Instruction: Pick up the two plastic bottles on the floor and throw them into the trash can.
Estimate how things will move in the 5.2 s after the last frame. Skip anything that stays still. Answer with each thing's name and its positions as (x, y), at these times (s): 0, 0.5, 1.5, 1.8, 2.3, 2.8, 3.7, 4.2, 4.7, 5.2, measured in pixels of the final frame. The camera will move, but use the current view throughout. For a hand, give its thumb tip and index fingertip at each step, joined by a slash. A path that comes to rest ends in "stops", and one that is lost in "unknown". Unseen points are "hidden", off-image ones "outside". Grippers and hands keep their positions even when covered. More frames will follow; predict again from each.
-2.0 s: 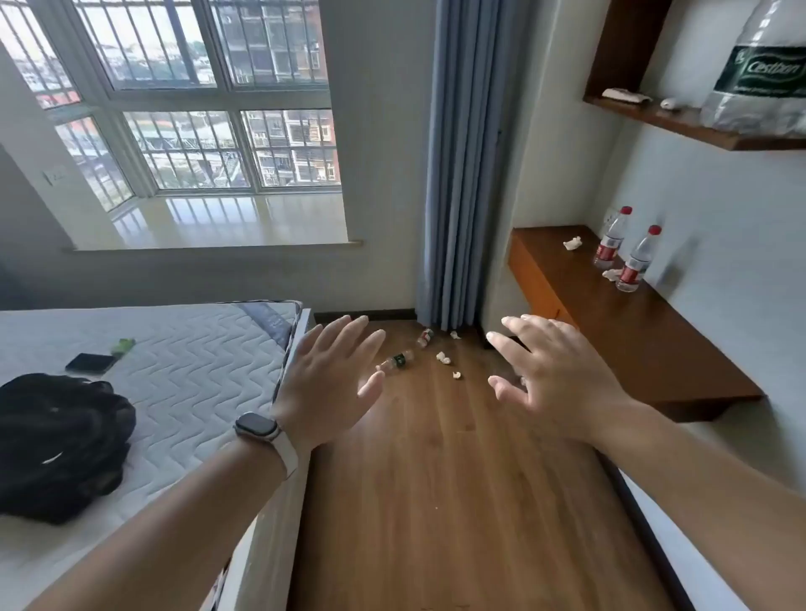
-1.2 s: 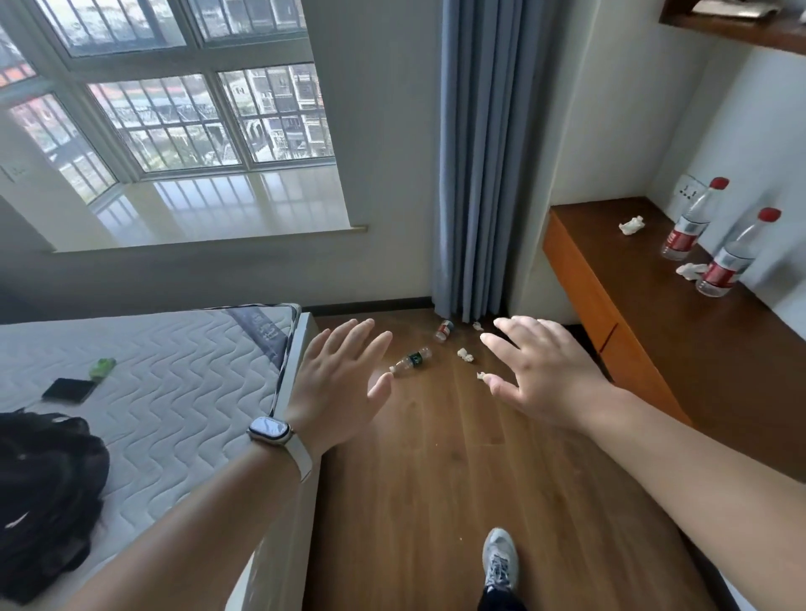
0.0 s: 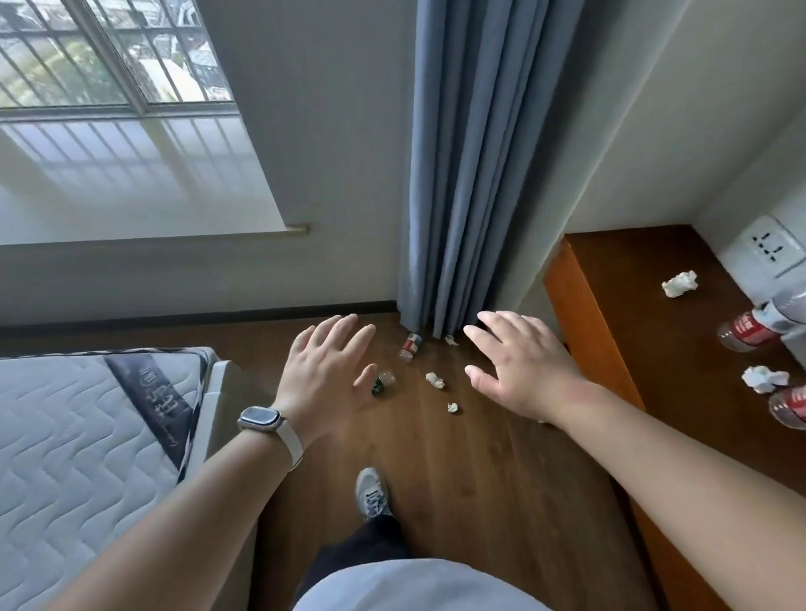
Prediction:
green-label plastic bottle: (379, 385) (379, 385) (379, 385) (379, 385) (376, 385) (370, 372) (248, 271) (110, 213) outside outside
red-label plastic bottle: (412, 345) (412, 345) (412, 345) (412, 345) (408, 344) (403, 347) (302, 237) (173, 175) (44, 169) outside
left hand: (371, 368)/(365, 331) (329, 299)/(326, 272) (380, 369)/(375, 359) (382, 381)/(375, 369) (378, 389)/(372, 376) (379, 371)/(368, 366) (257, 261)/(234, 255) (122, 203)/(82, 196) (10, 223)/outside outside
right hand: (472, 369)/(480, 338) (398, 292)/(411, 277) (408, 350)/(413, 339) (403, 348)/(414, 339) (399, 350)/(411, 346) (401, 356)/(407, 346) (306, 256)/(309, 229) (184, 201)/(181, 167) (86, 190)/(51, 157) (24, 301)/outside

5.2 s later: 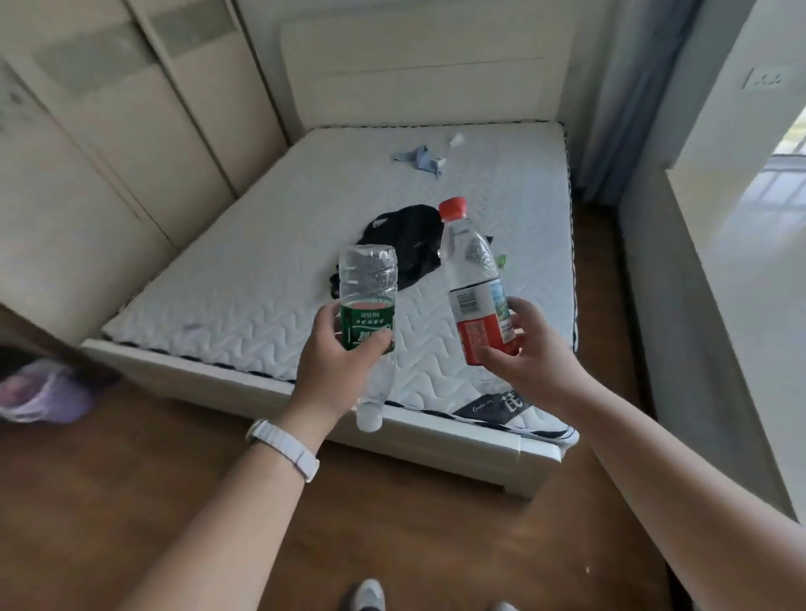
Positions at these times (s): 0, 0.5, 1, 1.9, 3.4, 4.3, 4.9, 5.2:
green-label plastic bottle: (368, 328) (53, 397) outside outside outside outside outside outside
red-label plastic bottle: (476, 295) (208, 324) outside outside outside outside outside outside
left hand: (386, 331)/(363, 303) (96, 389)/(68, 369) outside outside outside outside outside outside
right hand: (476, 351)/(491, 303) (189, 376)/(208, 334) outside outside outside outside outside outside

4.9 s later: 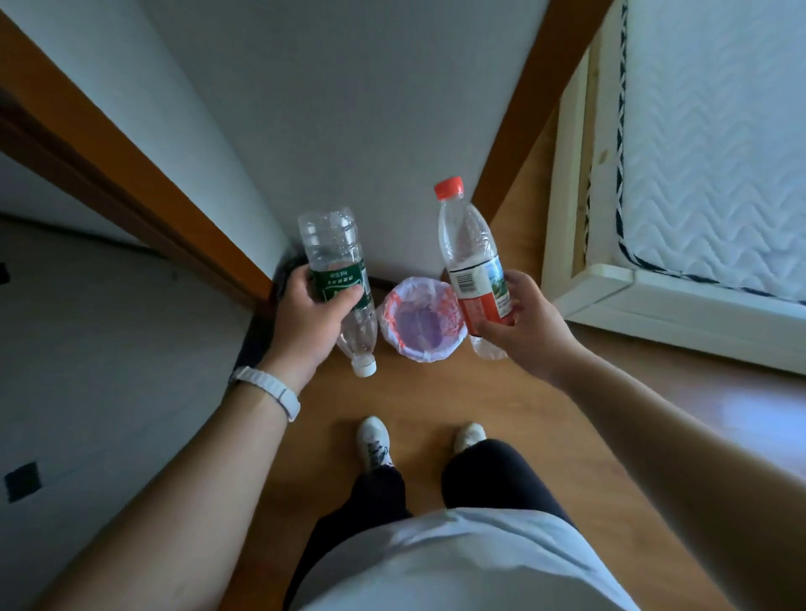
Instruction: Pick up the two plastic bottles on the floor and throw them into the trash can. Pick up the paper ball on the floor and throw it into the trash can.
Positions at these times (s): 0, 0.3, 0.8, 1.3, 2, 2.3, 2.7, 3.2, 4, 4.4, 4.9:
green-label plastic bottle: (341, 287) (368, 276) (401, 302) (411, 313) (414, 313) (414, 313) (414, 313) hidden hidden hidden hidden
red-label plastic bottle: (475, 273) (463, 276) (450, 296) (433, 314) (428, 317) (428, 317) (428, 317) (428, 317) hidden hidden hidden
left hand: (359, 288)/(337, 267) (382, 278)/(360, 262) (409, 306)/(395, 297) (417, 317)/(403, 308) (409, 296)/(408, 280) (401, 278)/(400, 260) (464, 237)/(464, 214) outside outside outside outside
right hand: (467, 319)/(494, 274) (450, 299)/(476, 271) (438, 312)/(455, 298) (435, 333)/(447, 315) (439, 295)/(447, 283) (451, 286)/(462, 267) (531, 249)/(549, 225) outside outside outside outside

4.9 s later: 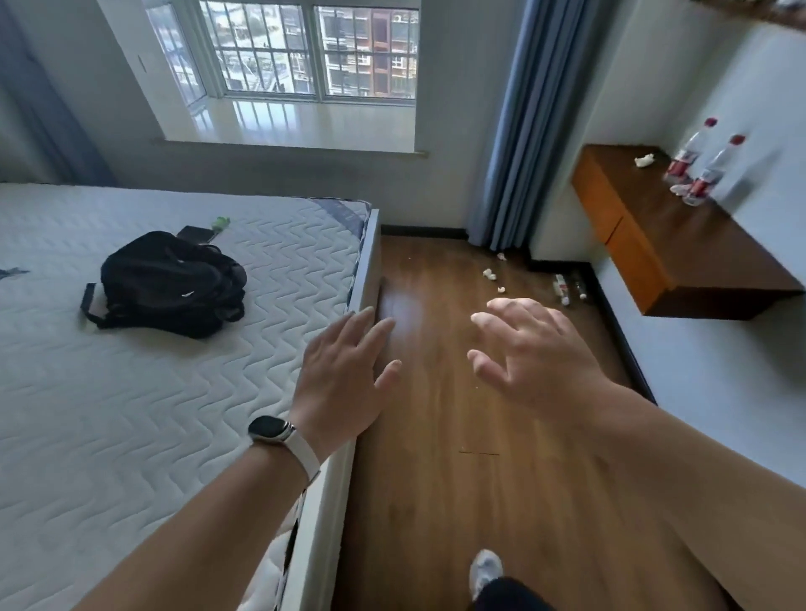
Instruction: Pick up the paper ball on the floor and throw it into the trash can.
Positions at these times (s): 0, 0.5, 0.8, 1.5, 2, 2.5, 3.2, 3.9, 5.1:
left hand: (394, 363)/(386, 322) (453, 263)/(447, 241) (495, 205)/(492, 189) (513, 162)/(513, 152) (488, 143)/(491, 132) (501, 143)/(505, 135) (524, 162)/(526, 157) (497, 244)/(501, 243) (491, 270)/(492, 271)
right hand: (474, 353)/(476, 321) (521, 256)/(523, 245) (552, 205)/(553, 196) (560, 169)/(566, 166) (527, 147)/(536, 149) (533, 149)/(541, 153) (553, 165)/(557, 170) (518, 246)/(523, 249) (506, 284)/(508, 283)

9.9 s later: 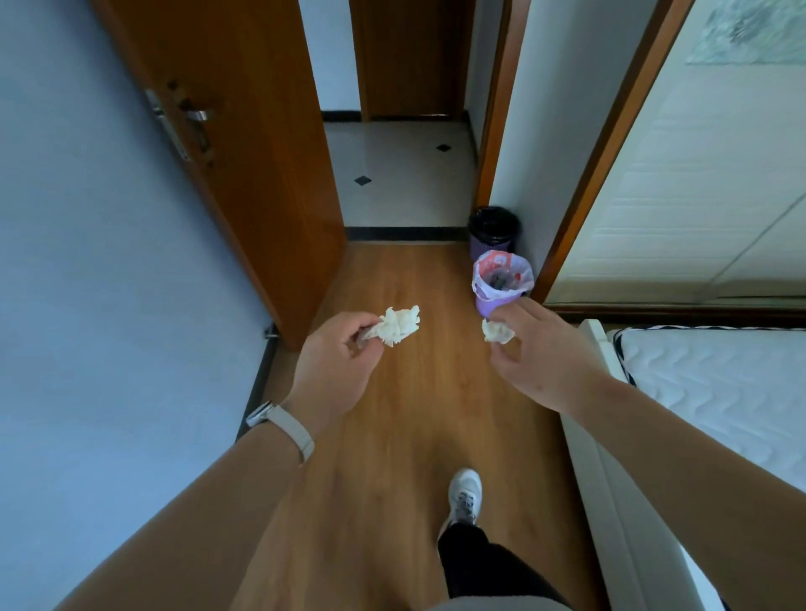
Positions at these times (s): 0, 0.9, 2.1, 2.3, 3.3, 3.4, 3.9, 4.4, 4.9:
larger crumpled white paper ball: (395, 325) (488, 148) (458, 93) (474, 88) (492, 152) (490, 164) (485, 215) stops
small crumpled white paper ball: (497, 331) (545, 161) (498, 97) (507, 98) (510, 146) (506, 156) (492, 209) (496, 191) (496, 191)
left hand: (377, 336)/(383, 321) (475, 155)/(476, 150) (450, 98)/(453, 96) (468, 92)/(470, 92) (488, 152)/(489, 154) (485, 164)/(486, 166) (483, 212)/(485, 214) (481, 206)/(485, 206) (491, 155)/(498, 156)
right hand: (489, 347)/(485, 320) (533, 180)/(532, 165) (497, 114)/(498, 109) (505, 117)/(508, 111) (507, 169)/(512, 169) (503, 178)/(508, 179) (490, 226)/(495, 225) (495, 210)/(499, 217) (504, 159)/(511, 161)

